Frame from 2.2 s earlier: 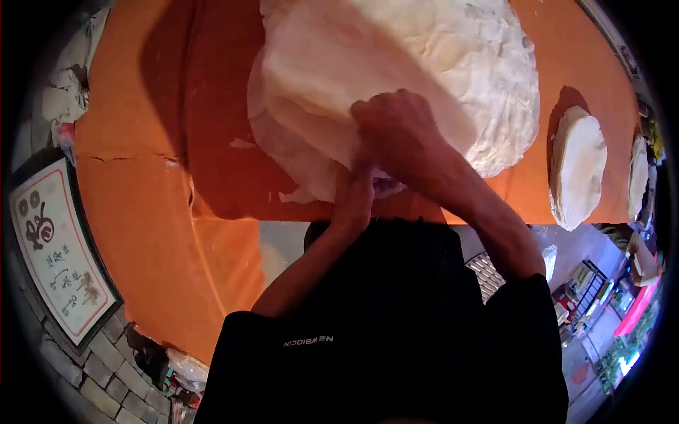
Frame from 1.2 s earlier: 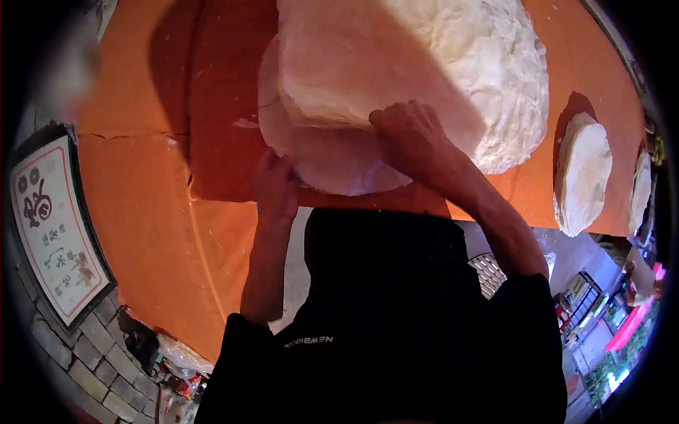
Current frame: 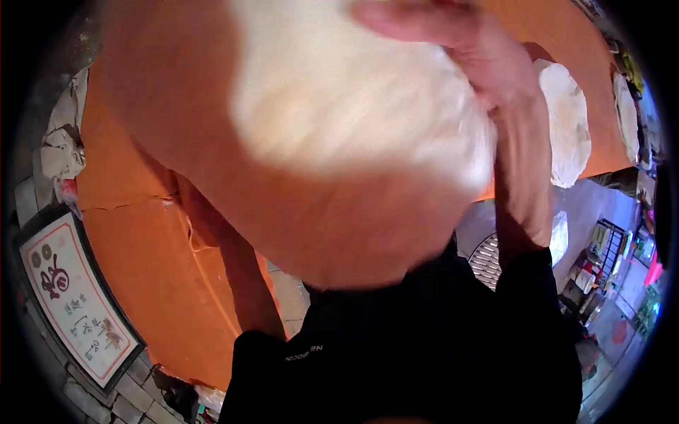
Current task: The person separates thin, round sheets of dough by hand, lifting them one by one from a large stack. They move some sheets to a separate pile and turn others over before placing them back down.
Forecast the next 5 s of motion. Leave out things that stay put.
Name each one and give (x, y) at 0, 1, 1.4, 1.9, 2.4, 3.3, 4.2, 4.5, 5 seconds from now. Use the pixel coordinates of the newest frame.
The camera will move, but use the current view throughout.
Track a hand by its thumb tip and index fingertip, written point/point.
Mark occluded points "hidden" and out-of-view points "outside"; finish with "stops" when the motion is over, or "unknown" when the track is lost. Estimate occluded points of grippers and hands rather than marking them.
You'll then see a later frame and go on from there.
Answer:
bunch of thin round dough sheets: (302, 122) (530, 97) (582, 132) (577, 127) (580, 123) (568, 116) (557, 112) stops
bunch of thin round dough sheets: hidden hidden hidden hidden hidden (475, 55) (379, 89) (440, 61) (408, 47)
left hand: (193, 181)/(206, 156) (375, 67)/(358, 57) (561, 100)/(552, 91) (553, 99)/(544, 86) (553, 79)/(544, 67) (546, 98)/(536, 75) (393, 193)/(396, 193) (386, 154)/(407, 155) (380, 102)/(379, 92)
right hand: (363, 18)/(328, 30) (563, 82)/(554, 72) (596, 150)/(593, 147) (586, 151)/(588, 149) (590, 153)/(589, 150) (571, 83)/(573, 76) (444, 96)/(449, 108) (500, 37)/(480, 31) (431, 103)/(435, 74)

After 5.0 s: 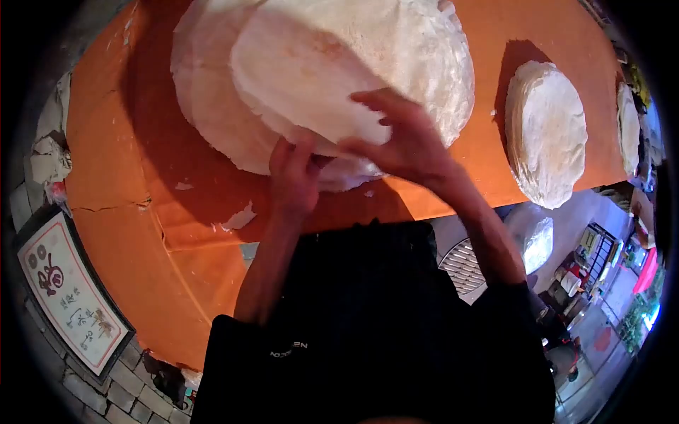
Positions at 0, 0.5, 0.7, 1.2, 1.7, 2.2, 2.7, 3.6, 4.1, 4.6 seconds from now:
bunch of thin round dough sheets: (334, 66) (447, 28) (375, 5) (303, 86) (352, 17) (311, 83) (299, 96) (311, 76) (284, 96) (402, 26)
left hand: (303, 133)/(309, 116) (296, 130)/(294, 118) (290, 132)/(290, 119) (258, 137)/(279, 121) (258, 157)/(264, 152) (274, 163)/(280, 154) (290, 160)/(308, 147) (274, 173)/(273, 167) (291, 165)/(299, 154) (287, 160)/(296, 151)
right hand: (358, 134)/(368, 96) outside (426, 64)/(421, 51) (326, 164)/(312, 152) (374, 55)/(356, 35) (370, 142)/(361, 136) (352, 160)/(336, 141) (368, 137)/(355, 127) (302, 162)/(301, 143) (409, 41)/(403, 10)

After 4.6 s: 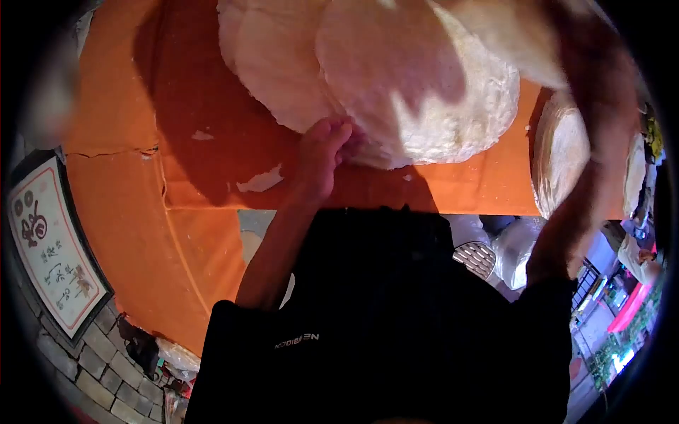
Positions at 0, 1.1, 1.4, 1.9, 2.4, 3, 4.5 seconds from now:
bunch of thin round dough sheets: (509, 32) (413, 56) (549, 65) (458, 45) (430, 60) (445, 60) (393, 73)
left hand: (345, 123)/(352, 116) (386, 124)/(399, 110) (393, 118)/(396, 104) (340, 133)/(333, 121) (355, 121)/(369, 115) (425, 150)/(414, 127) (296, 91)/(283, 76)
right hand: (529, 49)/(522, 22) (429, 130)/(423, 106) (610, 88)/(608, 69) (512, 74)/(524, 67) (443, 136)/(441, 131) (384, 90)/(410, 78) (477, 78)/(470, 72)

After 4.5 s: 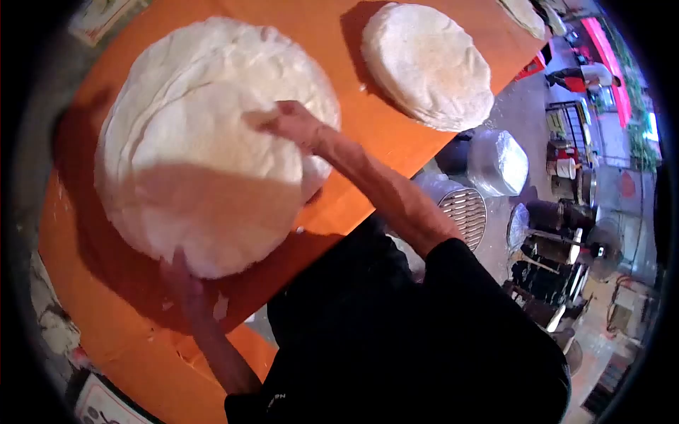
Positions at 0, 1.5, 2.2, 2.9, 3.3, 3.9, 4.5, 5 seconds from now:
bunch of thin round dough sheets: (217, 178) (433, 65) (407, 66) stops
bunch of thin round dough sheets: hidden (264, 122) (216, 145) (223, 155) outside (208, 166) (191, 113) (168, 188)
left hand: (179, 247)/(170, 239) (302, 140)/(288, 130) (200, 207)/(204, 193) (217, 199)/(212, 192) (205, 210)/(203, 202) (186, 225)/(196, 203) (188, 247)/(190, 241) (176, 270)/(178, 259)
right hand: (255, 126)/(257, 121) (462, 78)/(464, 73) (258, 201)/(251, 185) (246, 157)/(238, 150) outside (245, 207)/(243, 205) (189, 113)/(189, 110) (214, 205)/(207, 207)

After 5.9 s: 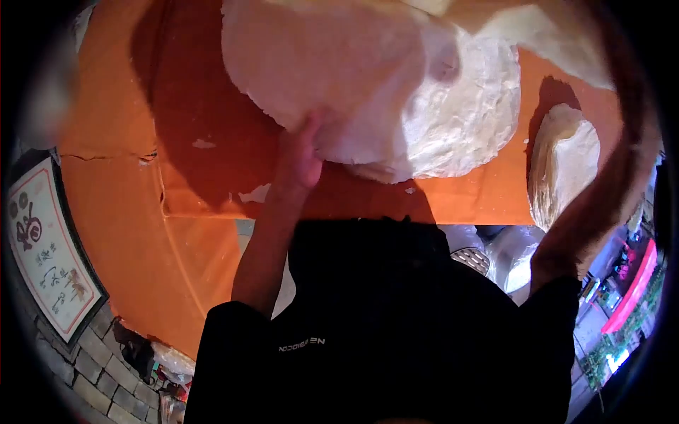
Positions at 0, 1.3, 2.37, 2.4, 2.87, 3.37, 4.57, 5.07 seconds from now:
bunch of thin round dough sheets: (530, 30) (337, 65) (387, 68) (388, 69) (385, 71) (535, 73) (389, 80) (312, 104)
left hand: (314, 113)/(318, 104) (287, 123)/(317, 110) (371, 159)/(371, 144) (372, 158)/(371, 144) (384, 143)/(384, 126) (358, 140)/(356, 126) (342, 139)/(357, 137) (344, 153)/(349, 138)
right hand: (577, 5)/outside (335, 131)/(341, 115) (413, 134)/(407, 125) (412, 135)/(407, 125) (392, 145)/(401, 118) unknown

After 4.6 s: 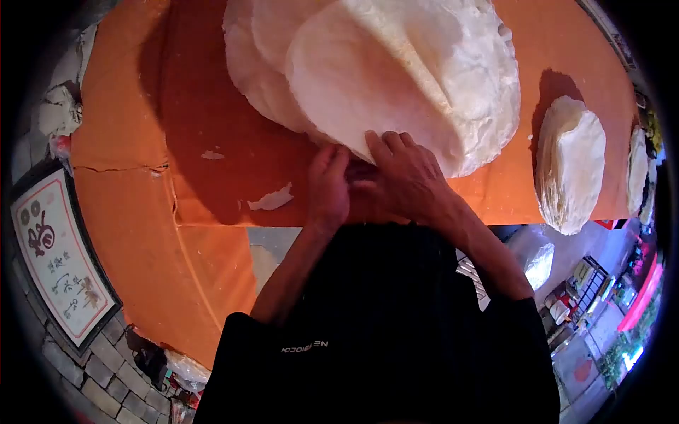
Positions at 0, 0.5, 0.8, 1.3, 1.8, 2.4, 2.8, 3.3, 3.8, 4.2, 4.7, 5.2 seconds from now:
bunch of thin round dough sheets: (382, 85) (307, 113) (347, 39) (390, 89) (490, 110) (583, 183) (576, 174) (582, 179) (584, 183) (583, 185) (572, 168) (581, 168)
left hand: (340, 144)/(355, 142) (344, 158)/(350, 144) (242, 136)/(254, 108) (303, 115)/(293, 100) (376, 105)/(363, 81) (569, 154)/(563, 140) (562, 139)/(555, 130) (570, 148)/(563, 138) (567, 149)/(561, 138) (569, 147)/(563, 134) (577, 139)/(566, 123) (575, 137)/(566, 122)
right hand: (369, 166)/(378, 145) (289, 239)/(289, 219) (512, 55)/(467, 18) (472, 122)/(461, 114) (555, 117)/(548, 114) (597, 215)/(593, 210) (592, 208)/(589, 204) (591, 222)/(584, 213) (587, 210)/(592, 202) (578, 223)/(585, 214) (598, 211)/(605, 213) (601, 127)/(601, 115)

